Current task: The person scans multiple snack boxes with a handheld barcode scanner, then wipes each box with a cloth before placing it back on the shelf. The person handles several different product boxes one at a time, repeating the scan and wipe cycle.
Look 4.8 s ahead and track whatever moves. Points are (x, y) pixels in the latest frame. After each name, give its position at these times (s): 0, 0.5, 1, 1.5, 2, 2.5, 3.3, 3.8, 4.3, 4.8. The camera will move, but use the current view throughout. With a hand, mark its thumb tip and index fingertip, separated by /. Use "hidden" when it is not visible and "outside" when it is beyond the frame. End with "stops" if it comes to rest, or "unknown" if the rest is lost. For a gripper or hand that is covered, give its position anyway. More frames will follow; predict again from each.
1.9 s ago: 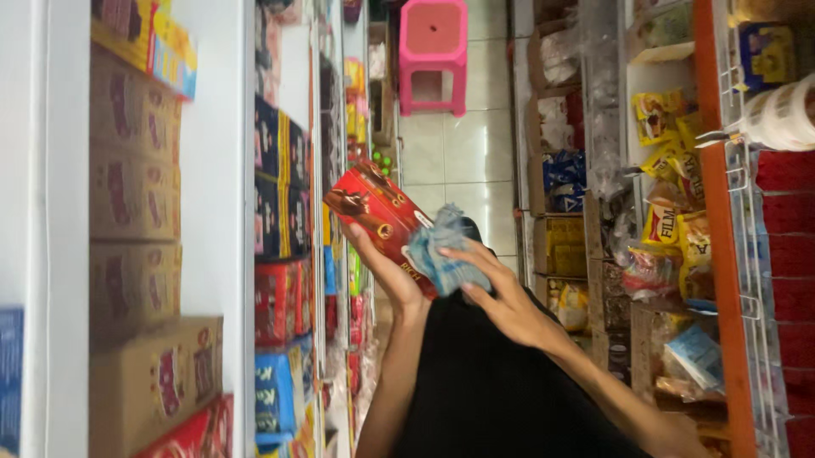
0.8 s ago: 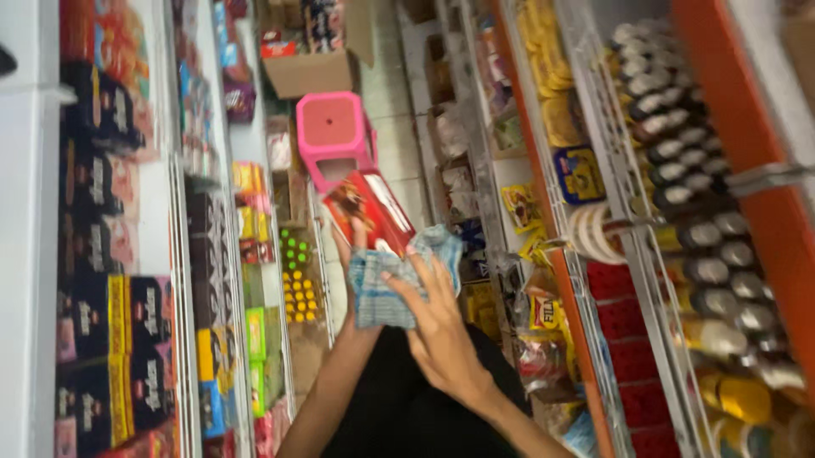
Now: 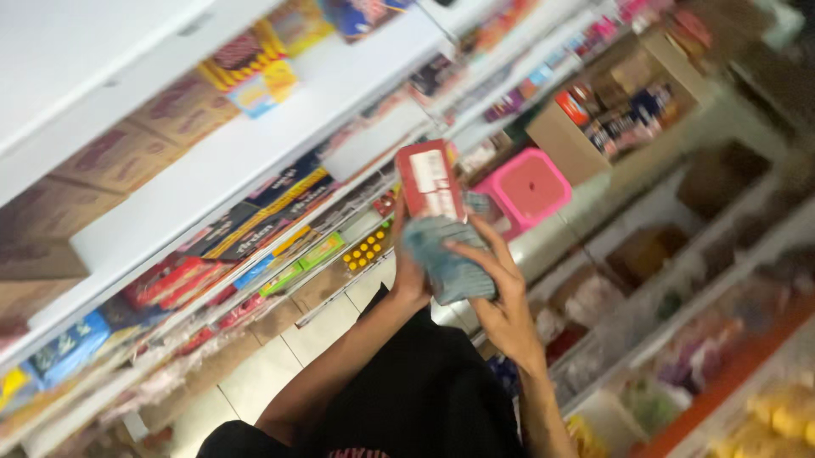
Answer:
red Chocolatos Rich box: (430, 193) (355, 213) (431, 124) (451, 123) (414, 140) (424, 145) (399, 212) (306, 228) outside outside
blue checked cloth: (450, 254) (316, 77) (341, 62) stops
black handheld barcode scanner: outside outside outside outside outside (542, 111) (473, 204) (384, 200) outside outside
left hand: (418, 217)/(426, 187) (312, 213)/(334, 190) (430, 120)/(387, 92) (423, 100)/(453, 107) (412, 133)/(409, 106) (432, 127)/(411, 94) (350, 185)/(364, 173) (285, 277)/(224, 224) outside outside
right hand: (473, 294)/(456, 250) (332, 102)/(309, 68) (449, 130)/(450, 80) (522, 32)/(520, 28) outside (518, 133)/(531, 106) (444, 227)/(447, 207) (351, 242)/(359, 212) outside outside

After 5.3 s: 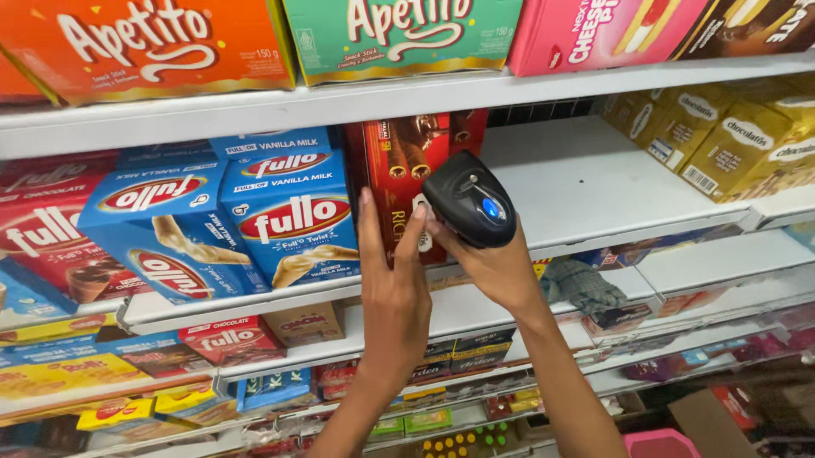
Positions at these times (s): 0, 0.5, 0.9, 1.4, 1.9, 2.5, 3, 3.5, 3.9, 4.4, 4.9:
red Chocolatos Rich box: (407, 178) (396, 183) (385, 180) (377, 212) hidden hidden hidden hidden hidden hidden hidden
blue checked cloth: (582, 288) (582, 288) (582, 288) (582, 288) (582, 288) (586, 279) (699, 358) (724, 363) (802, 401) outside outside
black handheld barcode scanner: (470, 201) (481, 194) (460, 210) (562, 265) outside (740, 411) (752, 294) (725, 255) (734, 254) hidden hidden
left hand: (412, 251)/(418, 203) (430, 267)/(442, 214) (437, 269)/(419, 217) (497, 319)/(496, 301) outside (624, 312)/(617, 294) (683, 321)/(669, 326) (711, 321)/(712, 327) (800, 408)/(792, 394) outside (778, 415)/(779, 409)
right hand: (433, 230)/(438, 207) (431, 216)/(442, 202) (420, 225)/(428, 184) (570, 267)/(584, 251) outside (719, 422)/(717, 405) (771, 311)/(767, 287) (745, 262)/(750, 239) outside outside outside

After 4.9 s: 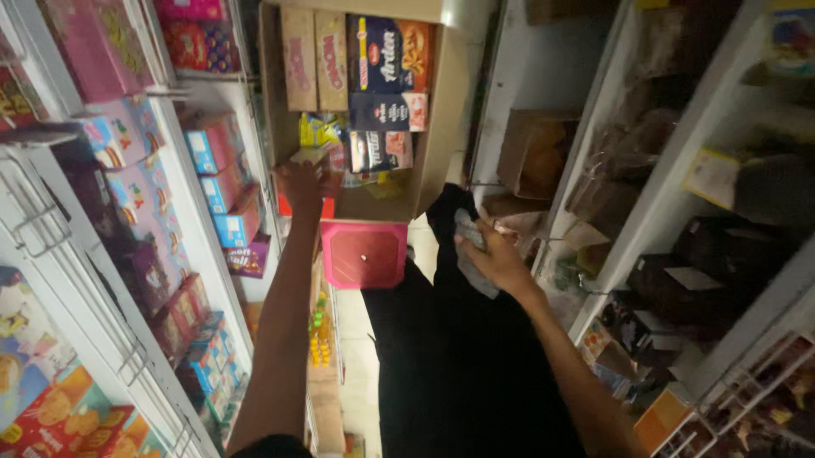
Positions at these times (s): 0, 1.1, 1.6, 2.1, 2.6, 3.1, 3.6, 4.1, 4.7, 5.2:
red Chocolatos Rich box: (306, 163) outside (418, 430) outside outside outside outside outside outside outside
blue checked cloth: (474, 252) outside outside outside outside outside outside outside outside outside
left hand: (309, 159)/(299, 150) outside outside/(435, 450) outside outside outside outside outside outside outside
right hand: (458, 241)/(469, 230) outside outside outside outside outside outside outside outside outside

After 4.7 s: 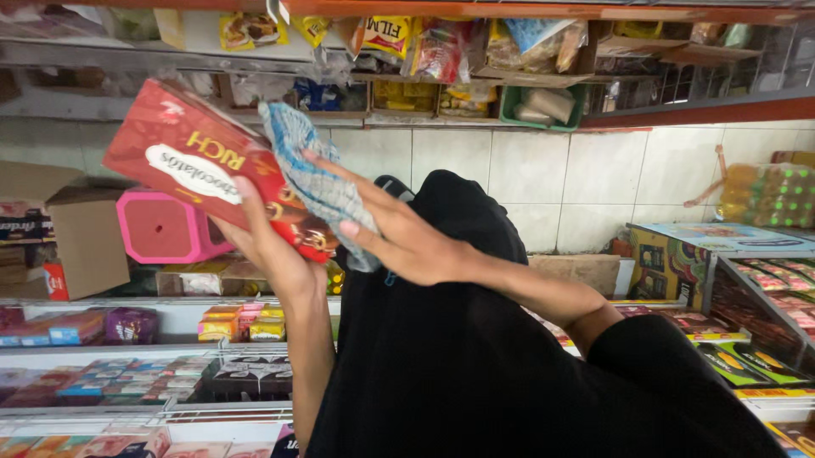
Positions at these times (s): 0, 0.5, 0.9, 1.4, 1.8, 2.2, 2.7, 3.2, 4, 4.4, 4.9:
red Chocolatos Rich box: (216, 168) (277, 145) (363, 221) (219, 148) (96, 234) (1, 301) outside outside outside outside outside
blue checked cloth: (318, 178) (336, 143) (371, 139) (265, 196) (129, 256) outside outside outside outside outside outside
left hand: (240, 196)/(203, 181) (305, 178)/(277, 145) (327, 173)/(330, 128) (207, 196)/(210, 156) (189, 272)/(200, 229) (71, 329)/(74, 309) (52, 305)/(46, 281) outside outside outside outside
right hand: (342, 224)/(309, 177) (350, 235)/(339, 188) (340, 167)/(323, 93) (283, 249)/(254, 202) (154, 316)/(104, 265) (24, 361)/(24, 345) outside outside outside outside outside

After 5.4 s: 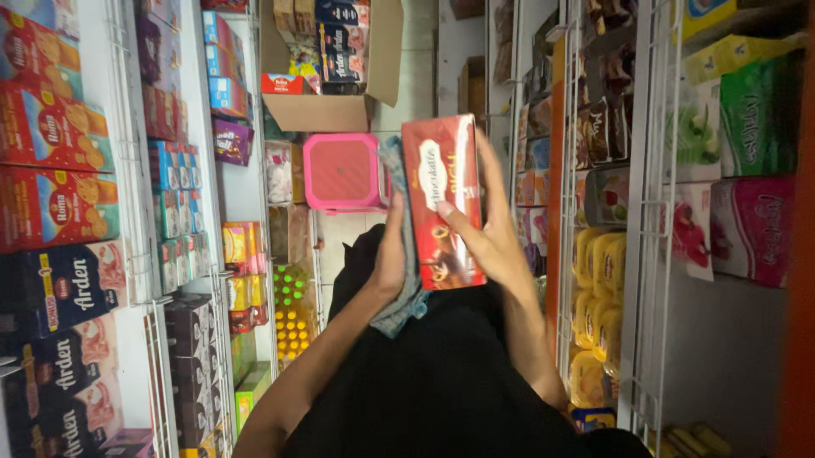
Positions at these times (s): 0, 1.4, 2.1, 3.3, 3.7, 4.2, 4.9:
red Chocolatos Rich box: (444, 201) (480, 182) (334, 213) (255, 416) (229, 396) (161, 288) (33, 307)
blue checked cloth: (401, 242) (432, 228) (309, 289) (289, 451) outside (53, 410) (53, 410)
left hand: (394, 201)/(430, 184) (419, 256)/(437, 206) (271, 247)/(293, 221) (271, 455)/(282, 432) outside/(147, 448) (94, 411)/(111, 390) outside/(33, 284)
right hand: (440, 209)/(476, 140) (506, 170)/(477, 159) (335, 226)/(373, 173) (231, 413)/(231, 402) (206, 381)/(201, 375) (139, 269)/(143, 268) outside

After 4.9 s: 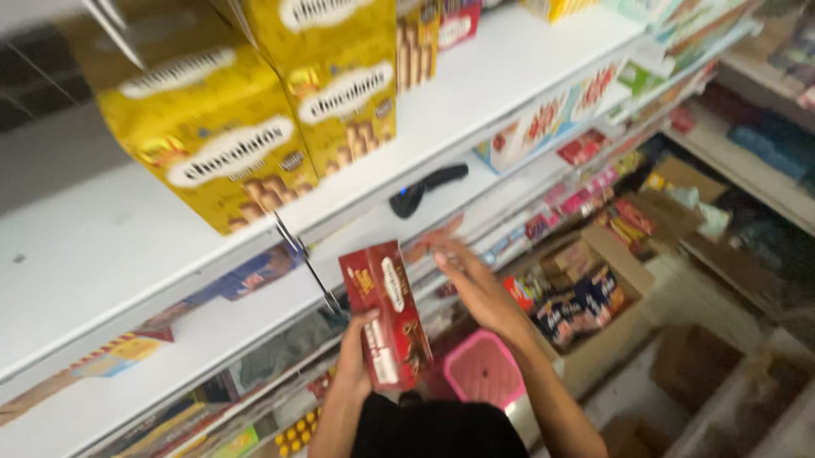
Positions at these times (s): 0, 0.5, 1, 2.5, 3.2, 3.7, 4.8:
red Chocolatos Rich box: (386, 314) (363, 321) (311, 378) outside outside outside outside
black handheld barcode scanner: (424, 191) (412, 197) (405, 371) outside outside outside outside
left hand: (376, 309)/(392, 300) (341, 319)/(370, 308) (339, 394)/(281, 377) outside outside outside outside
right hand: (439, 259)/(431, 241) (438, 208)/(438, 185) (398, 400)/(399, 397) outside outside outside outside

